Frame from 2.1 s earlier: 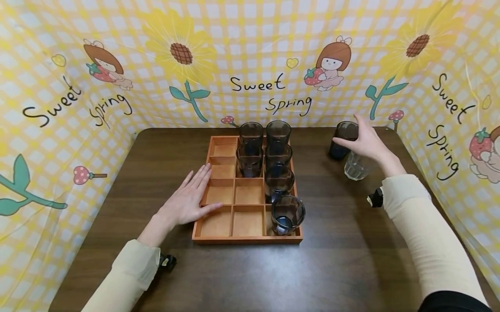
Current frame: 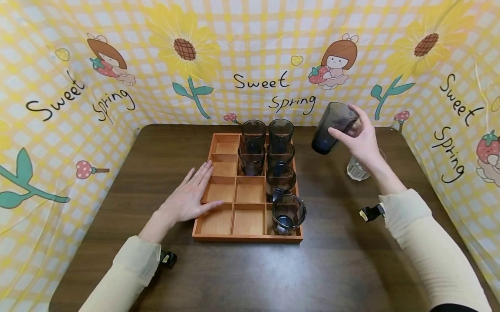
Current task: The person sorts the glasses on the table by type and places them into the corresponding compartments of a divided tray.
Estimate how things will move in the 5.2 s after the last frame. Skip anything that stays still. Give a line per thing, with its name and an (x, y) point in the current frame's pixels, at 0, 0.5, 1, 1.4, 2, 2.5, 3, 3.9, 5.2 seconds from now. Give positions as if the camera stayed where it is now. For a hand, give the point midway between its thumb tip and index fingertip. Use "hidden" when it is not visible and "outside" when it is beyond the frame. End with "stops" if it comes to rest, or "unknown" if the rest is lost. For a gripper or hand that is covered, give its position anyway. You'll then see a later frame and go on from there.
tall dark smoky glass: (333, 127) (313, 138) (277, 149) (255, 160) (245, 177) (245, 178) (244, 182) stops
right hand: (330, 117) (309, 120) (273, 134) (248, 148) (236, 172) (233, 172) (234, 181) (233, 185) (228, 179)

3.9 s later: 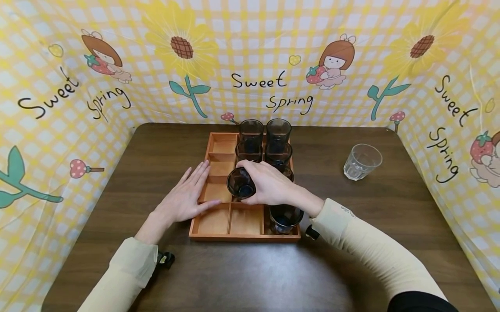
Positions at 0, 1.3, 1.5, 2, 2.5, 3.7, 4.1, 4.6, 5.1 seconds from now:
short clear faceted glass: (362, 162) (362, 162) (362, 162) (362, 162) (362, 162) (362, 162) (362, 162) (359, 162) (340, 147)
right hand: (230, 184) (225, 178) (225, 178) (226, 178) (228, 171) (341, 143) (348, 152) (354, 149) (332, 132)

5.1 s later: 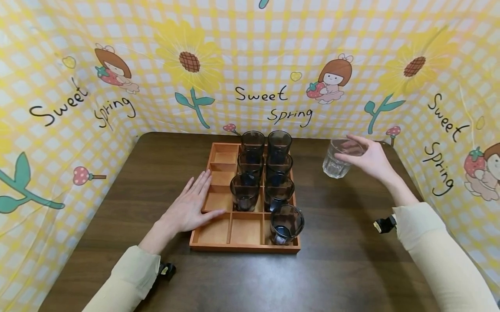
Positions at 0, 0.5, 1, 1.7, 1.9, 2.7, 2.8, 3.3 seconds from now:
short clear faceted glass: (341, 159) (307, 147) (265, 141) (232, 138) (230, 139) (223, 145) (223, 146) hidden
right hand: (332, 145) (295, 126) (256, 122) (226, 128) (222, 131) (213, 141) (213, 141) unknown

